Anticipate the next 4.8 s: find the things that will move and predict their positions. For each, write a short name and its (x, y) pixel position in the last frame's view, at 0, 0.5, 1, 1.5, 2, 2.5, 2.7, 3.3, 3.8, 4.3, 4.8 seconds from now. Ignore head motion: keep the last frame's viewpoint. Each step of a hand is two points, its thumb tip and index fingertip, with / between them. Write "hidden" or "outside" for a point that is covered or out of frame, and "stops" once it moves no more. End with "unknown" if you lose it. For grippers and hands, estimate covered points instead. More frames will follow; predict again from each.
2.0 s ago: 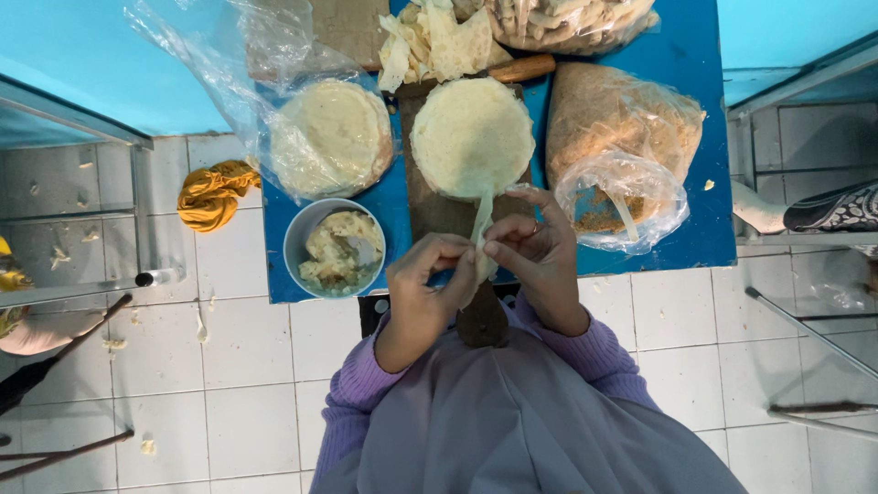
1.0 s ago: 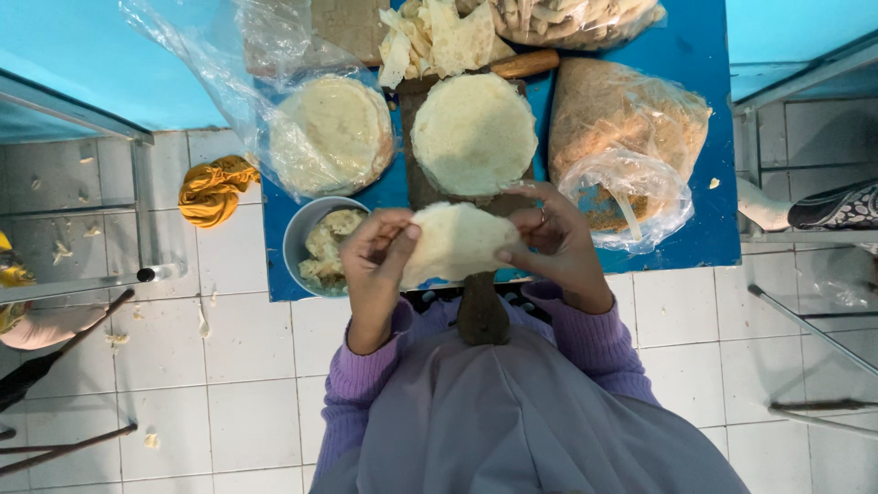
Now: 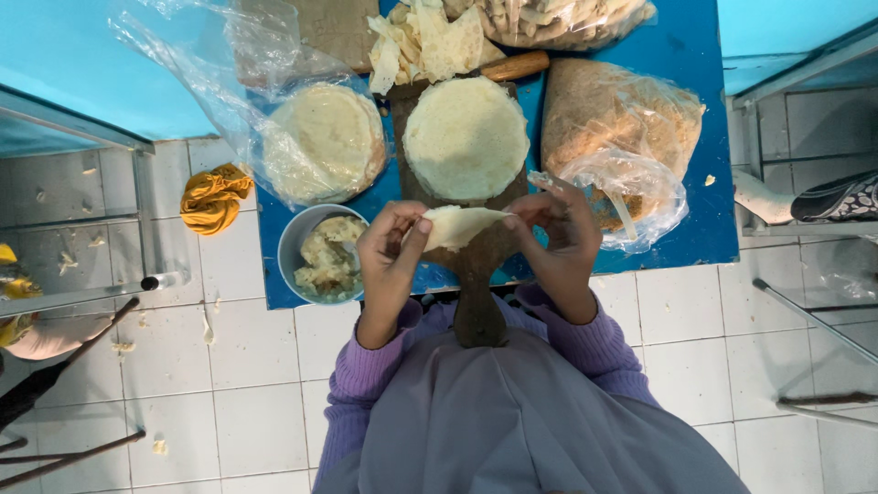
thin round pastry wrapper: (461, 225) (427, 235) (477, 232) (476, 263) (481, 261) (485, 270) (486, 266) (490, 255) (493, 280) (485, 277) (526, 260)
left hand: (426, 223)/(426, 214) (408, 208)/(404, 202) (474, 269)/(460, 254) (471, 273)/(471, 269) (464, 276)/(464, 269) (467, 267)/(448, 275) (483, 278)/(470, 272) (492, 288)/(474, 253) (471, 284)/(467, 278) (474, 296)/(468, 257) (406, 251)/(407, 258)
right hand: (511, 220)/(542, 179) (444, 313)/(466, 259) (473, 259)/(496, 245) (486, 288)/(519, 236) (503, 262)/(520, 218) (514, 258)/(536, 217) (482, 299)/(517, 214) (488, 273)/(512, 232) (488, 292)/(520, 214) (505, 270)/(520, 238) (562, 233)/(613, 181)

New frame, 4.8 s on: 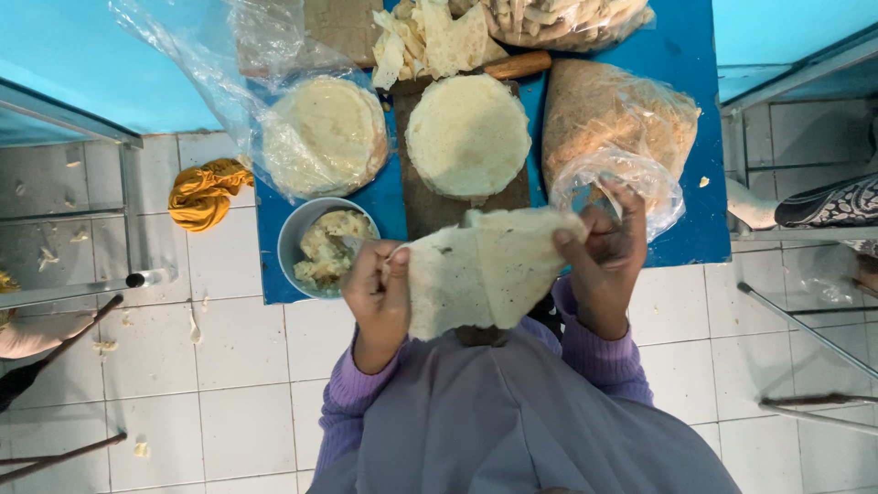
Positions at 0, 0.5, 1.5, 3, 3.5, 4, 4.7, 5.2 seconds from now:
thin round pastry wrapper: (521, 258) (559, 223) (476, 134) hidden hidden hidden hidden hidden
thin round pastry wrapper: (446, 281) (401, 267) (334, 266) (464, 134) (473, 135) stops
clear plastic wrapper bag: (257, 89) (257, 89) (257, 89) (273, 81) (262, 82) (296, 70) (380, 101) outside
stack of round wrappers: (325, 137) (325, 137) (325, 137) (325, 137) (325, 137) (335, 128) (345, 143) outside
left hand: (403, 248)/(404, 255) (342, 244)/(344, 248) (319, 232)/(319, 233) (197, 15)/outside (258, 7)/outside (250, 57)/outside (275, 70)/(287, 67) outside
right hand: (557, 232)/(608, 180) (611, 210)/(673, 161) (508, 148)/(553, 55) (478, 151)/(450, 118) (276, 53)/(241, 44) (328, 117)/(272, 98) (377, 116)/(329, 80) outside

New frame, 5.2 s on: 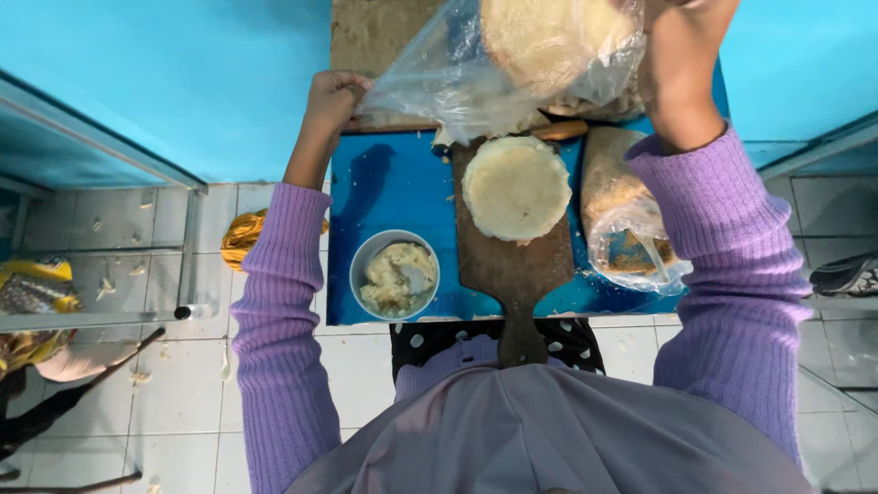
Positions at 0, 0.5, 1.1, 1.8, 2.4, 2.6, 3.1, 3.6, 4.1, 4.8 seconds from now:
clear plastic wrapper bag: (487, 66) (439, 63) (408, 80) stops
stack of round wrappers: (551, 34) (512, 143) (469, 258) (493, 260) (510, 262) (506, 263) (502, 266) (502, 266) (472, 257) (381, 130)
stack of round wrappers: hidden hidden hidden hidden hidden hidden hidden hidden (527, 269) (590, 253)
left hand: (375, 69)/(386, 72) (341, 45)/(319, 48) (454, 294)/(464, 271) (491, 292)/(490, 273) (500, 287)/(498, 255) (493, 285)/(492, 256) (503, 298)/(493, 256) (494, 296)/(498, 274) (463, 292)/(456, 274) (341, 136)/(348, 108)

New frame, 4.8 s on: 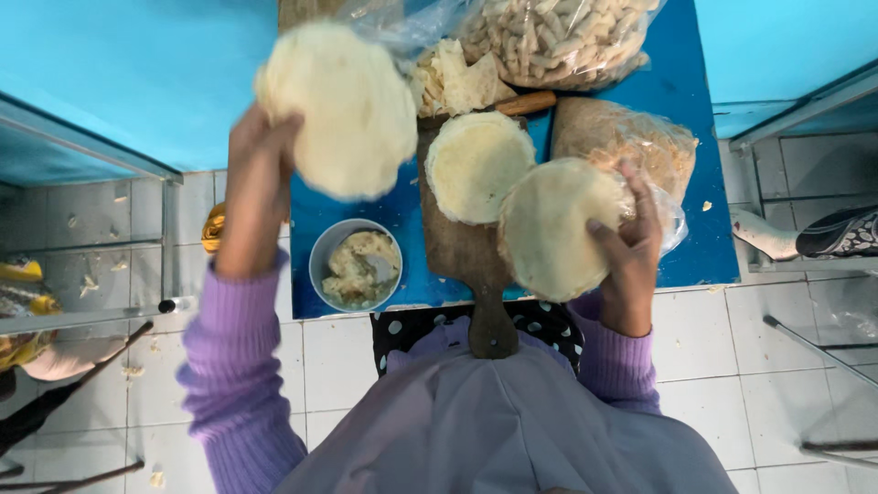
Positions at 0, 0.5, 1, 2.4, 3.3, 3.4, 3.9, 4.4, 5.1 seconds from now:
stack of round wrappers: (338, 110) (347, 69) stops
stack of round wrappers: (562, 228) (515, 256) (462, 256) (351, 296) (390, 291) (400, 286) (450, 263) (464, 265) (465, 268)
thin round pastry wrapper: hidden hidden hidden (542, 232) (483, 165) stops
left hand: (296, 118)/(301, 89) (364, 102)/(366, 87) (440, 248)/(441, 254) (334, 326)/(307, 294) (374, 315)/(356, 286) (389, 306)/(371, 276) (441, 279)/(441, 270) (470, 285)/(471, 276) (470, 286)/(455, 274)
right hand: (589, 228)/(626, 162) (549, 254)/(568, 178) (476, 248)/(506, 204) (587, 204)/(603, 185) (489, 230)/(468, 206) (485, 234)/(470, 208) (459, 309)/(471, 253) (487, 285)/(497, 245) (479, 287)/(493, 231)

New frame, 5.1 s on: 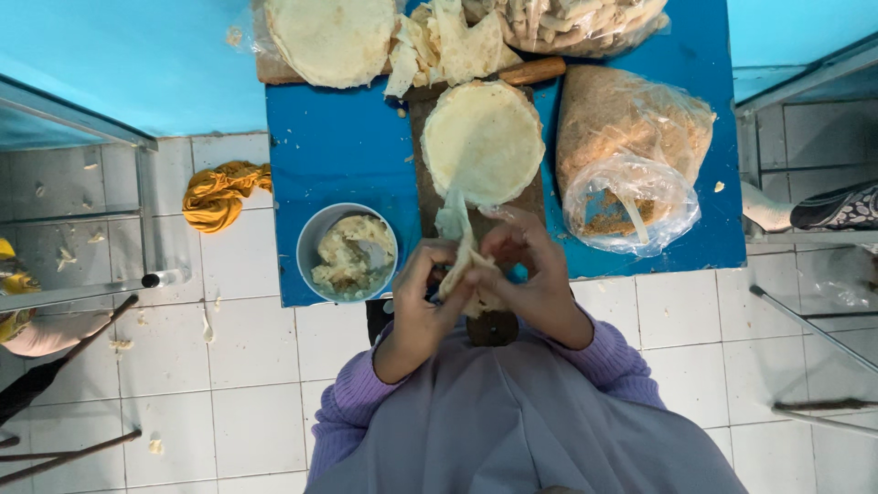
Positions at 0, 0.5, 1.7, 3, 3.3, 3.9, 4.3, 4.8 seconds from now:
stack of round wrappers: (462, 254) (418, 245) (375, 258) (470, 244) (473, 245) (475, 235) (479, 232) (480, 230)
thin round pastry wrapper: hidden (532, 225) (483, 137) stops
left hand: (468, 272)/(452, 261) (386, 258)/(368, 227) (340, 276)/(315, 241) (464, 262)/(465, 258) (476, 264)/(466, 258) (472, 267)/(465, 256) (473, 264)/(472, 262) (479, 266)/(466, 259)
right hand: (477, 274)/(493, 215) (582, 212)/(605, 178) (492, 193)/(477, 168) (485, 266)/(500, 220) (489, 275)/(505, 222) (480, 281)/(511, 223) (484, 273)/(514, 221) (502, 257)/(521, 212)

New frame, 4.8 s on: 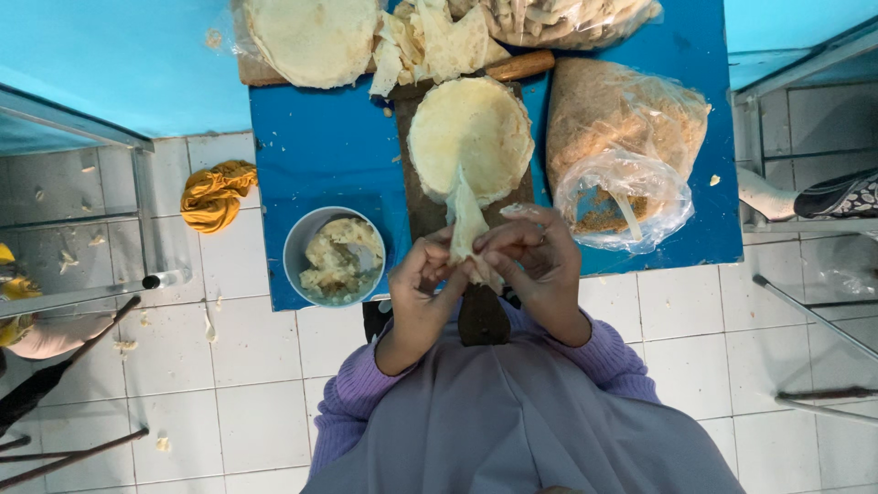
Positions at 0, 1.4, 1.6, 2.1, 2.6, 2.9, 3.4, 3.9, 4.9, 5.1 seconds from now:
stack of round wrappers: (468, 231) (443, 234) (433, 245) (448, 246) (455, 240) (459, 241) (458, 245) (458, 242) (454, 240) (468, 238)
left hand: (468, 267)/(454, 260) (430, 255)/(418, 218) (438, 263)/(413, 220) (444, 251)/(428, 232) (456, 273)/(440, 260) (456, 267)/(447, 258) (441, 260)/(440, 247) (447, 260)/(442, 246) (454, 260)/(447, 246) (468, 256)/(453, 249)
right hand: (490, 258)/(508, 212) (472, 293)/(468, 281) (447, 320)/(459, 267) (477, 269)/(492, 230) (474, 264)/(488, 218) (477, 260)/(489, 216) (479, 251)/(492, 212) (476, 254)/(491, 204) (468, 258)/(485, 180) (465, 267)/(488, 185)

